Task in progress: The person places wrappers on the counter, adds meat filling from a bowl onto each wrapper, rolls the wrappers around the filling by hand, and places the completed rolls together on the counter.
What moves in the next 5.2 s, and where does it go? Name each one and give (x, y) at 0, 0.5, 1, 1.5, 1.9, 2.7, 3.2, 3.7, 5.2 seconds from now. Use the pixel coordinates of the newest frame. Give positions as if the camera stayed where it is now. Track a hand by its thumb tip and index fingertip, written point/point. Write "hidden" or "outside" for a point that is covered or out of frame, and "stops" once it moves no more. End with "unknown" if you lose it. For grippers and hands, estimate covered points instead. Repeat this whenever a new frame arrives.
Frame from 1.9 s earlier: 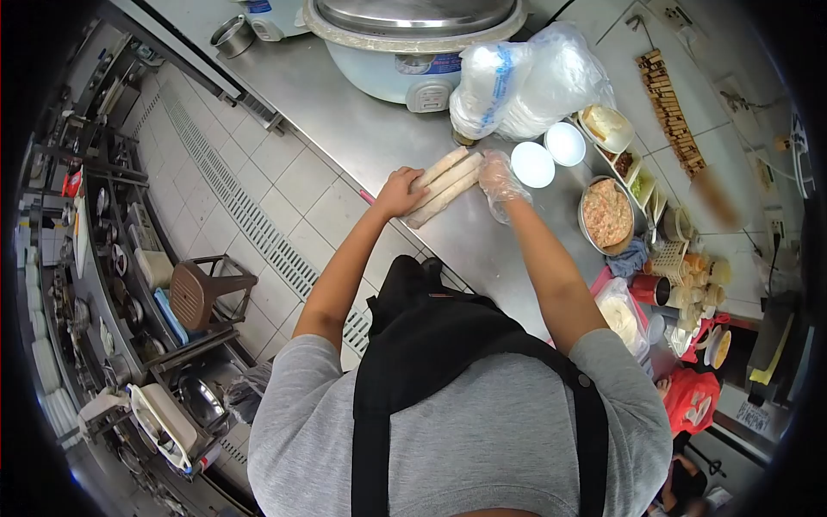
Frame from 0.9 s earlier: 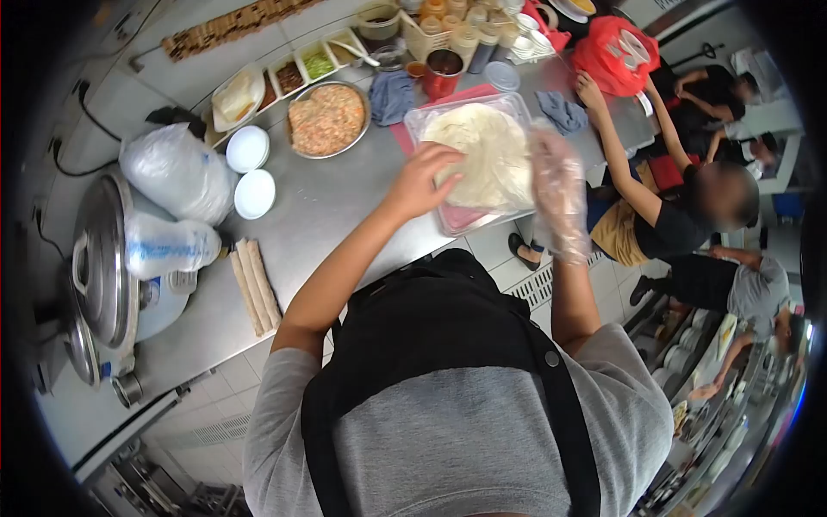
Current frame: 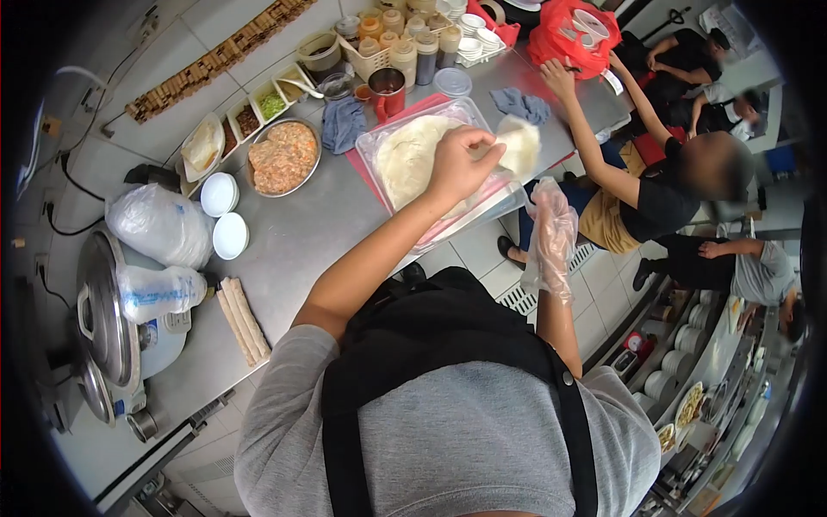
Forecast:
thin round spring roll wrapper: (516, 146) (308, 225) (293, 233) (291, 249) (304, 246) (299, 262) (322, 251) (310, 259) (297, 275)
portion of minced meat filling: hidden hidden hidden hidden hidden hidden (273, 170) (256, 223) (296, 282)
left hand: (498, 152)/(492, 149) (272, 236)/(315, 219) (322, 261)/(298, 243) (255, 262)/(267, 243) (289, 269)/(270, 259) (278, 294)/(263, 286) (340, 251)/(346, 235) (306, 282)/(281, 268) (298, 298)/(292, 292)
right hand: (540, 193)/(539, 187) (352, 212)/(356, 207) (306, 249)/(318, 259) (329, 240)/(328, 230) (340, 225)/(351, 202) (269, 209)/(255, 178) (266, 180)/(279, 147) (249, 244)/(247, 218) (296, 289)/(297, 283)

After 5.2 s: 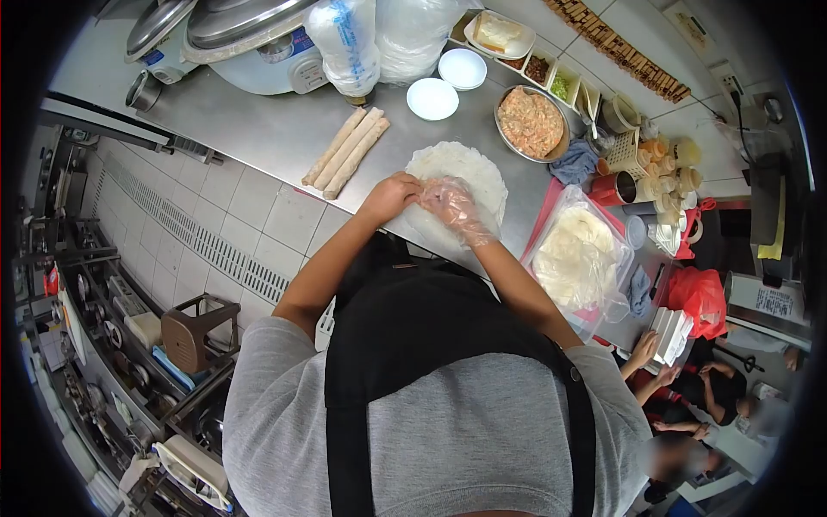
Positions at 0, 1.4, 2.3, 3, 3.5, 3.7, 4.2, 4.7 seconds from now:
portion of minced meat filling: (432, 193) (417, 189) (439, 198) (433, 197) (420, 191) (411, 187) (418, 189) (434, 198)
left hand: (417, 202)/(420, 193) (412, 196)/(416, 159) (411, 184)/(409, 152) (403, 179)/(417, 158) (402, 195)/(414, 172) (399, 190)/(408, 151) (405, 196)/(424, 157) (417, 199)/(428, 182)
right hand: (427, 196)/(429, 193) (420, 193)/(430, 154) (454, 218)/(476, 169) (458, 226)/(492, 180) (415, 189)/(426, 156) (408, 189)/(418, 155) (420, 202)/(421, 168) (439, 204)/(449, 165)

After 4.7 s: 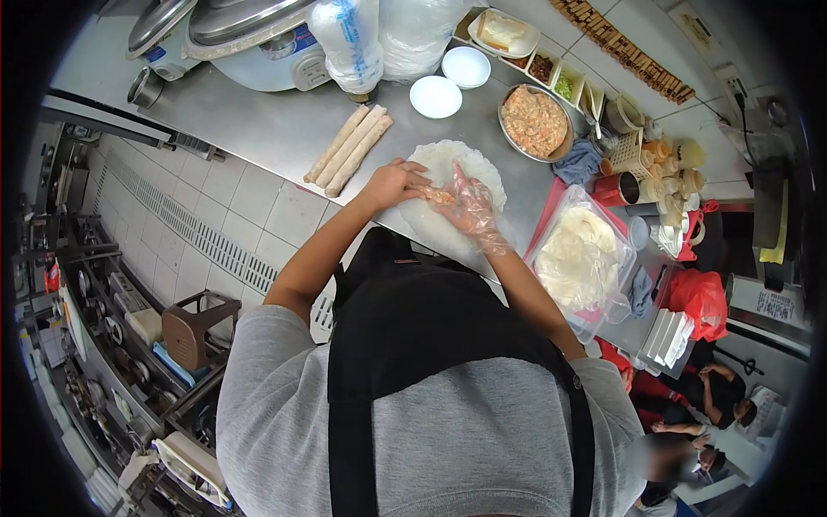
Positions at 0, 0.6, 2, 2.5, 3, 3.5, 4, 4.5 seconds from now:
left hand: (419, 197)/(431, 180) (412, 191)/(421, 178) (410, 192)/(426, 166) (424, 195)/(439, 172) (413, 205)/(433, 163) (433, 208)/(448, 187) (416, 220)/(424, 161) (416, 220)/(426, 165)
right hand: (442, 203)/(452, 163) (422, 188)/(433, 147) (450, 210)/(467, 168) (441, 200)/(449, 160) (443, 209)/(458, 169) (450, 210)/(470, 170) (431, 204)/(439, 161) (459, 215)/(472, 175)

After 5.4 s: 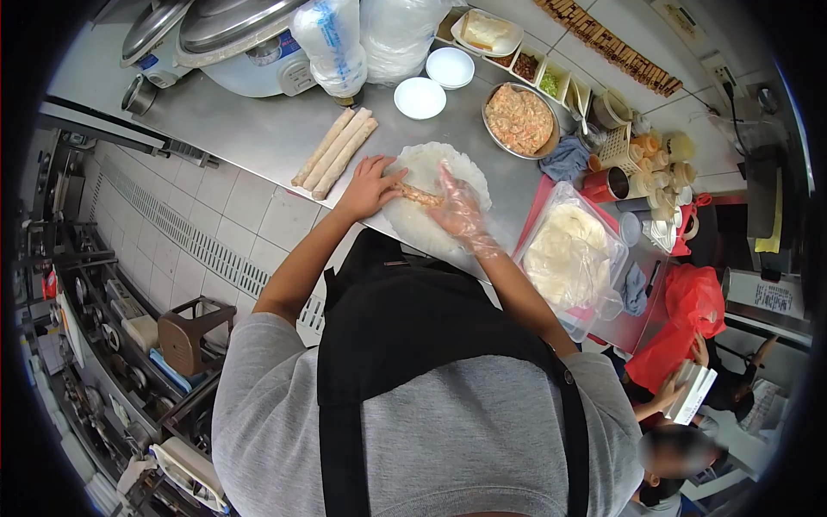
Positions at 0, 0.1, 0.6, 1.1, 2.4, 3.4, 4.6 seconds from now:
portion of minced meat filling: (420, 196) (417, 195) (425, 199) (426, 198) (440, 203) (447, 207) (447, 207)
left hand: (399, 197)/(406, 171) (400, 202)/(407, 172) (399, 204)/(404, 171) (399, 204)/(405, 171) (425, 209)/(434, 187) (447, 221)/(460, 195) (455, 227)/(464, 203)
right hand: (432, 205)/(440, 163) (429, 209)/(435, 168) (451, 218)/(457, 181) (459, 220)/(470, 183) (464, 217)/(480, 177) (469, 224)/(480, 185) (467, 224)/(478, 185)

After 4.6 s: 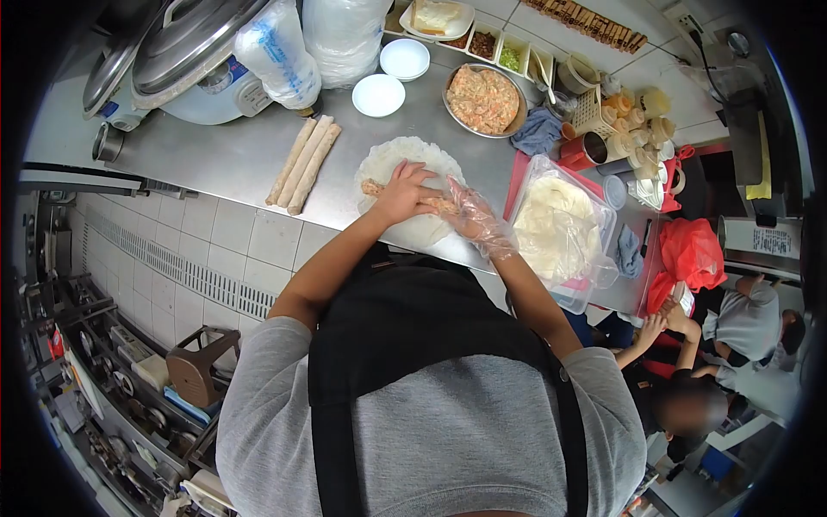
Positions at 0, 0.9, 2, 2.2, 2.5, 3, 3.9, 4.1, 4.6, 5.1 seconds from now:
left hand: (433, 218)/(439, 193) (399, 213)/(408, 159) (375, 200)/(383, 159) (369, 199)/(376, 158) (370, 204)/(375, 160) (392, 206)/(398, 182) (392, 238)/(402, 212) (393, 240)/(403, 216) (392, 237)/(399, 221) (393, 227)/(404, 219)
right hand: (445, 214)/(450, 173) (433, 216)/(444, 166) (455, 215)/(457, 171) (459, 216)/(460, 173) (464, 216)/(474, 170) (457, 204)/(460, 170) (451, 214)/(453, 177) (456, 215)/(462, 173) (467, 216)/(477, 174) (466, 221)/(484, 179)

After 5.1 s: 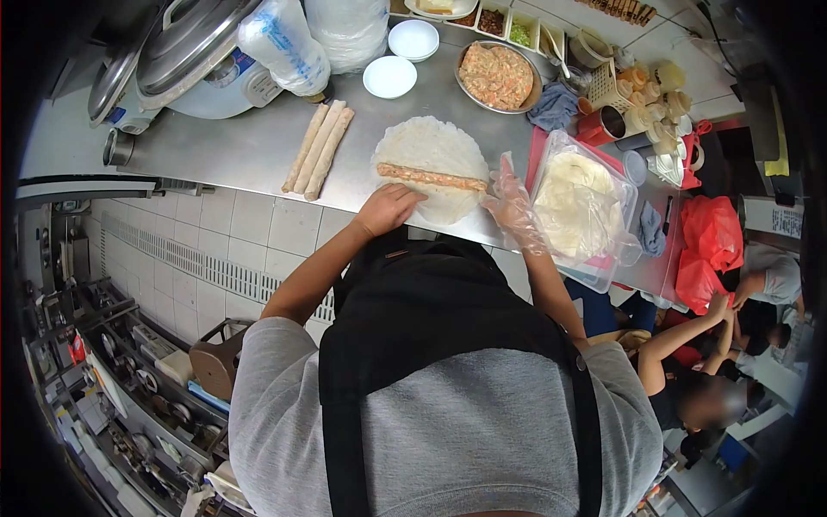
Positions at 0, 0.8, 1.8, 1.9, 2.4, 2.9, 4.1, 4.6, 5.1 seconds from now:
thin round spring roll wrapper: (430, 171) (429, 154) (428, 159) (428, 159) (424, 157) (423, 159) stops
portion of minced meat filling: (432, 177) (468, 182) hidden hidden hidden hidden hidden hidden hidden
left hand: (412, 208)/(422, 198) (420, 168)/(427, 159) (399, 176)/(410, 137) (392, 175)/(400, 136) (458, 197)/(462, 175) (466, 210)/(466, 192) (394, 183)/(391, 166) (383, 176)/(384, 161) (389, 166)/(383, 155)
right hand: (486, 199)/(503, 156) (464, 196)/(473, 165) (414, 182)/(415, 149) (420, 183)/(421, 150) (443, 148)/(433, 128) (443, 159)/(431, 139) (436, 154)/(424, 136) (384, 180)/(387, 159) (442, 194)/(448, 190)

